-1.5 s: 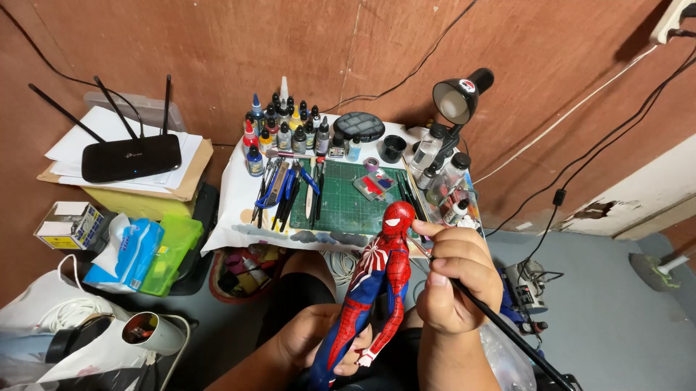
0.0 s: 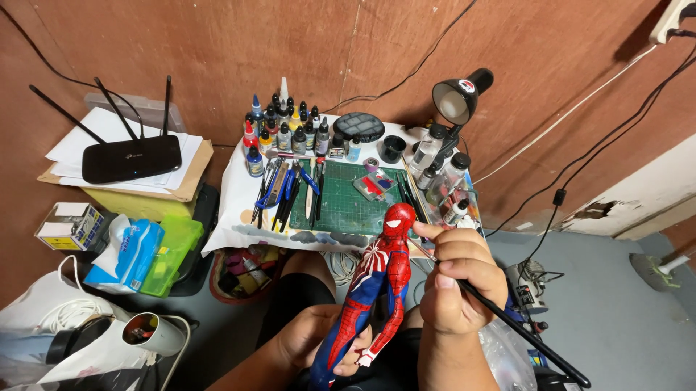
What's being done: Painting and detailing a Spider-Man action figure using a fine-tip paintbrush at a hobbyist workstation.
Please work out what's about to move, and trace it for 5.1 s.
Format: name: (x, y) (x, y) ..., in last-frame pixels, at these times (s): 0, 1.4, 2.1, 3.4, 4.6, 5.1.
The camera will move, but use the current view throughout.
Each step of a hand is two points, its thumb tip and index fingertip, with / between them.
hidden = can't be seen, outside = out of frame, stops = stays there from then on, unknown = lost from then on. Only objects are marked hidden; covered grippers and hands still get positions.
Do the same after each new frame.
black fine-tip paintbrush: (498, 312) (519, 280) (518, 265) stops
left hand: (339, 322)/(353, 337) (327, 292)/(322, 307) (327, 298)/(335, 271) stops
right hand: (446, 275)/(445, 272) (482, 270)/(481, 264) (481, 254)/(485, 248) stops

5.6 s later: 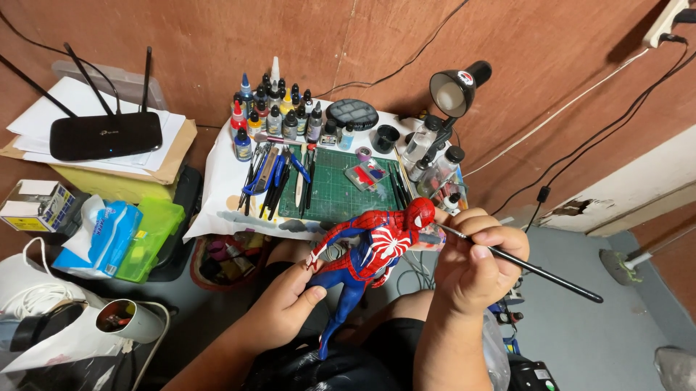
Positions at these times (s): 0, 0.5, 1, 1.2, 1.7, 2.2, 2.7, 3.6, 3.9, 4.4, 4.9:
left hand: (322, 286)/(342, 254) (322, 288)/(329, 261) (321, 291)/(327, 264) (323, 290)/(330, 261) (324, 290)/(333, 260) (323, 291)/(331, 262) (326, 288)/(341, 267) (324, 290)/(337, 261) stops

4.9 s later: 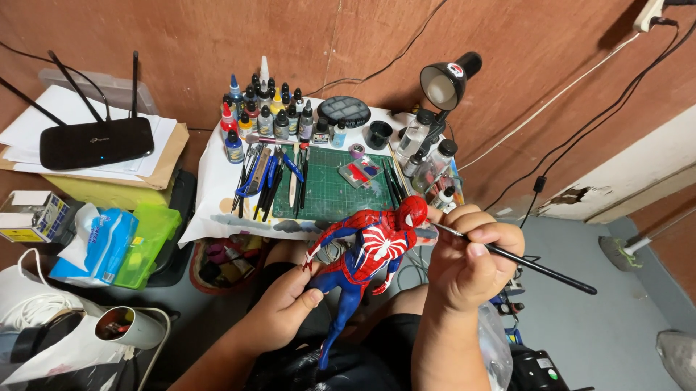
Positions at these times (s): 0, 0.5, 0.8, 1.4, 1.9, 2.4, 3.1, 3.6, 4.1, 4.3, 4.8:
Spider-Man action figure: (360, 267) (335, 257) (306, 256) (296, 257) (314, 268) (330, 271) (325, 283) (317, 283) (317, 271) (316, 270) (326, 275)
black fine-tip paintbrush: (512, 256) (515, 226) (436, 185) (395, 167) (464, 217) (513, 311) (531, 303) (534, 298) (519, 279) (516, 279) (517, 304)
left hand: (320, 290)/(330, 260) (303, 283)/(301, 301) (276, 280)/(291, 270) (268, 266)/(286, 252) (283, 277)/(298, 257) (293, 277)/(302, 256) (298, 273)/(316, 259) (296, 270)/(314, 257) (299, 270)/(315, 256) (298, 269)/(316, 257) (293, 270)/(312, 254)
right hand: (474, 245)/(476, 239) (494, 214)/(493, 213) (406, 182)/(404, 180) (376, 174)/(374, 172) (430, 219)/(430, 212) (458, 307)/(462, 300) (475, 295)/(478, 286) (490, 294)/(493, 283) (483, 274)/(488, 263) (474, 267)/(481, 263) (480, 294)/(487, 286)

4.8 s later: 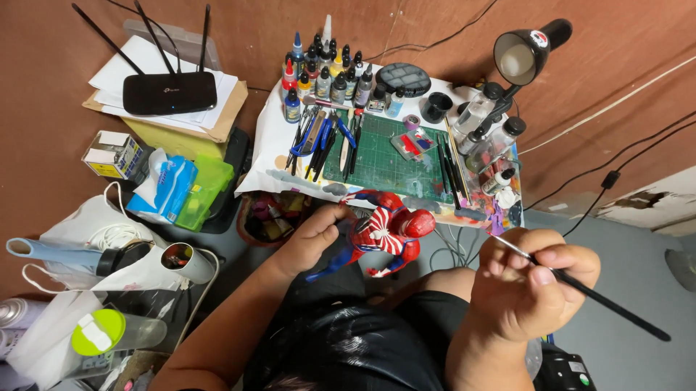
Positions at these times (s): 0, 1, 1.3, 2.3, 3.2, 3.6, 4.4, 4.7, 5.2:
Spider-Man action figure: (368, 237) (383, 236) (384, 250) (394, 214) (375, 175) (387, 172) (392, 181) stops
black fine-tip paintbrush: (576, 285) (595, 325) (597, 330) (623, 363) (547, 327) (549, 332) (571, 361) stops
left hand: (337, 227)/(356, 215) (351, 238)/(356, 219) (361, 256)/(364, 230) (395, 190)/(404, 181) (402, 151)/(407, 151) (395, 153)/(399, 138) (394, 153)/(397, 139) (394, 155)/(397, 140) (393, 143)/(390, 137)
right hand: (535, 270)/(545, 263) (569, 307)/(557, 295) (566, 308)/(569, 298) (588, 347)/(595, 333) (514, 310)/(524, 300) (514, 319)/(522, 306) (524, 340)/(523, 333) stops

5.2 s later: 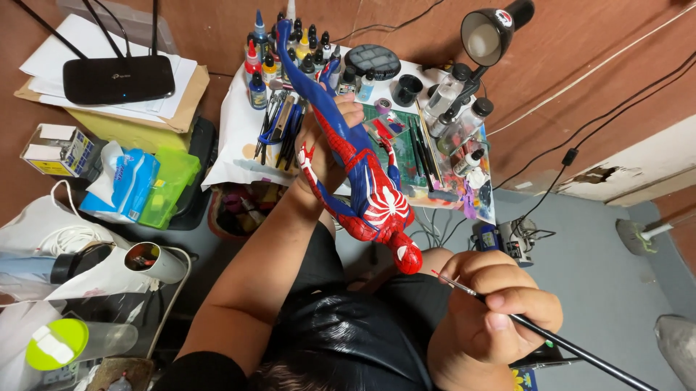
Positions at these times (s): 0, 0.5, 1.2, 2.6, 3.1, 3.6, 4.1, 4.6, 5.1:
Spider-Man action figure: (362, 166) (359, 164) (338, 153) stops
black fine-tip paintbrush: (544, 333) (506, 329) (491, 330) (483, 317) stops
left hand: (364, 125)/(360, 118) (342, 130)/(355, 116) (325, 109)/(329, 102) (312, 110)/(315, 103) (311, 110)/(316, 103) (309, 106)/(316, 103) (314, 108)/(317, 103) stops
right hand: (496, 314)/(494, 305) (479, 316)/(483, 311) (474, 322)/(478, 313) (464, 303)/(466, 295) (462, 301)/(466, 294) (463, 298)/(465, 292) (461, 299)/(462, 293) (459, 297)/(462, 293) (464, 300)/(467, 294)

